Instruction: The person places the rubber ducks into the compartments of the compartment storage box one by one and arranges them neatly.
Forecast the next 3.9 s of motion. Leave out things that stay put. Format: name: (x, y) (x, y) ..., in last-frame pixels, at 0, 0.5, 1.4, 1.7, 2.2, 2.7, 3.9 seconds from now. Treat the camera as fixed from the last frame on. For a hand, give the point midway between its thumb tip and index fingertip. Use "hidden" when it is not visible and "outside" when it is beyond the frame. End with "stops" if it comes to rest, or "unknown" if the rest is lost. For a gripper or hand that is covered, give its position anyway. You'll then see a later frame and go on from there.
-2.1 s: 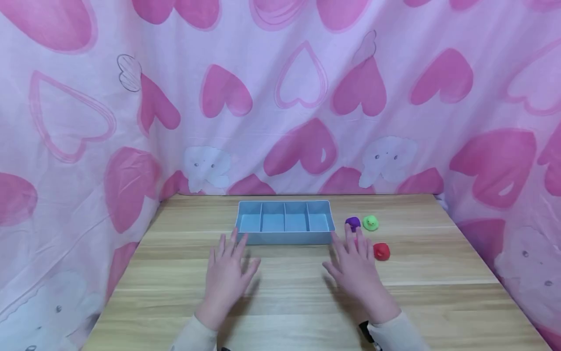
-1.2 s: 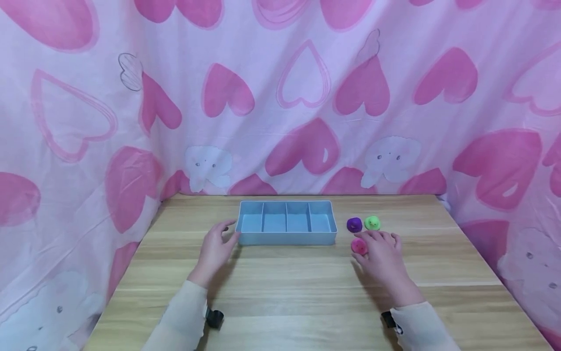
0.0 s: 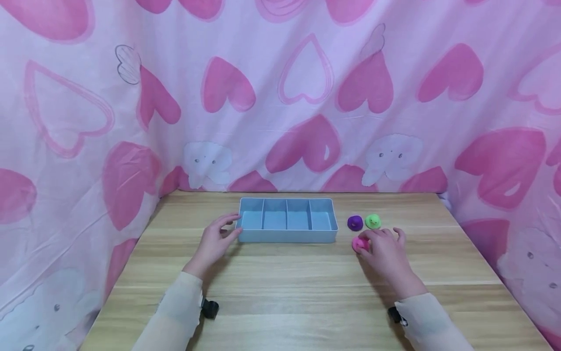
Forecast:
pink rubber duck: (359, 245) (358, 239) (337, 219) (330, 217) (316, 216) (300, 215) (275, 215)
right hand: (360, 247) (359, 240) (337, 220) (330, 220) (316, 218) (299, 217) (274, 216)

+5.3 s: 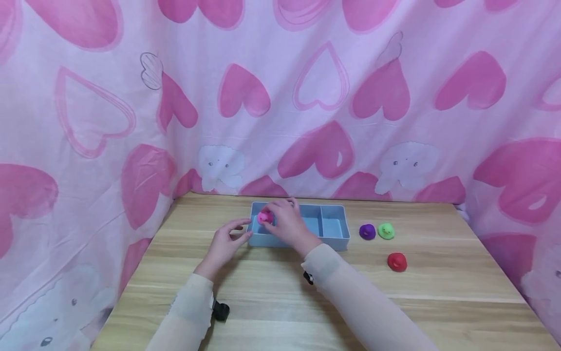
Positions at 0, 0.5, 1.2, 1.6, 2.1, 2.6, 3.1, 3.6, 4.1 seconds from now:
right hand: (261, 219) (259, 222) (260, 225) (262, 225) (260, 224) (260, 222) (269, 221) (284, 219) (301, 221)

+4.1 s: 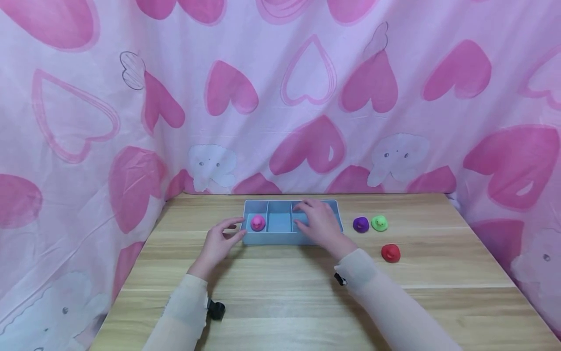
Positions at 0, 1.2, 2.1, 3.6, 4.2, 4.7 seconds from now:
right hand: (294, 217) (326, 216) (348, 213) (390, 246) (392, 252) (392, 253)

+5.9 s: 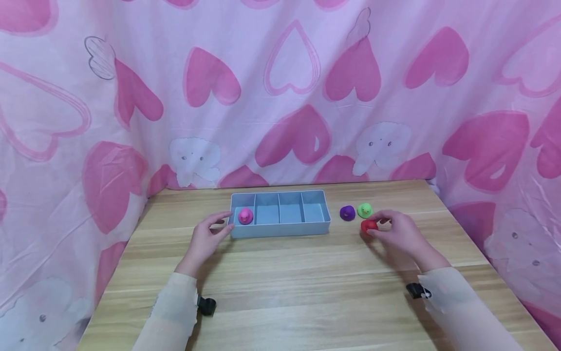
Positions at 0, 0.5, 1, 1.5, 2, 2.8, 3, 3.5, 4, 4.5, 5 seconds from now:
red rubber duck: (369, 226) (357, 216) (345, 210) (333, 205) (318, 204) (297, 206) (293, 205) (281, 204) (271, 204) (267, 209) (266, 211)
right hand: (371, 227) (359, 216) (347, 210) (335, 206) (318, 205) (296, 207) (292, 206) (281, 204) (269, 206) (264, 210) (262, 212)

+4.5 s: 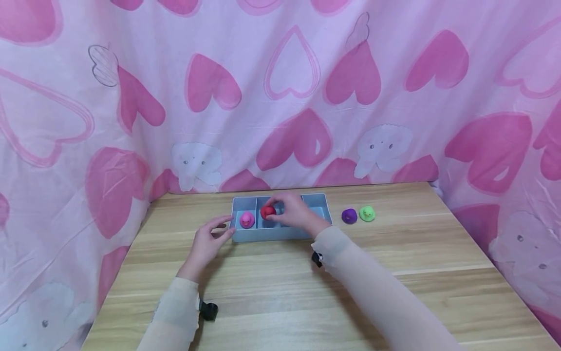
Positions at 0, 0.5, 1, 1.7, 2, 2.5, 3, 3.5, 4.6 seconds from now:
right hand: (265, 214) (264, 216) (265, 218) (265, 219) (264, 215) (265, 215) (266, 215) (282, 212) (326, 202)

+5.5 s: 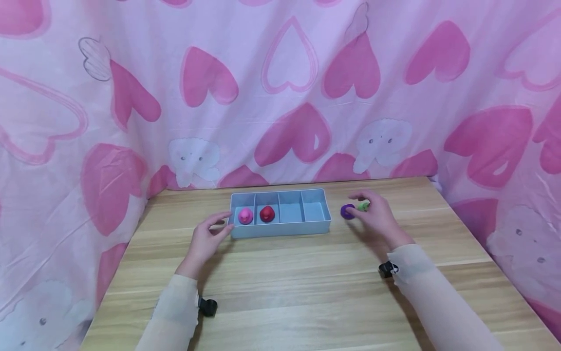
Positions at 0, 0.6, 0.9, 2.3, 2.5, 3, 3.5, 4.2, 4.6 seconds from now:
purple rubber duck: (348, 211) (348, 210) (348, 210) (345, 204) (345, 201) (339, 195) (332, 193) (311, 196) (301, 200)
right hand: (351, 204) (351, 211) (349, 212) (347, 206) (347, 203) (342, 196) (335, 193) (313, 197) (302, 200)

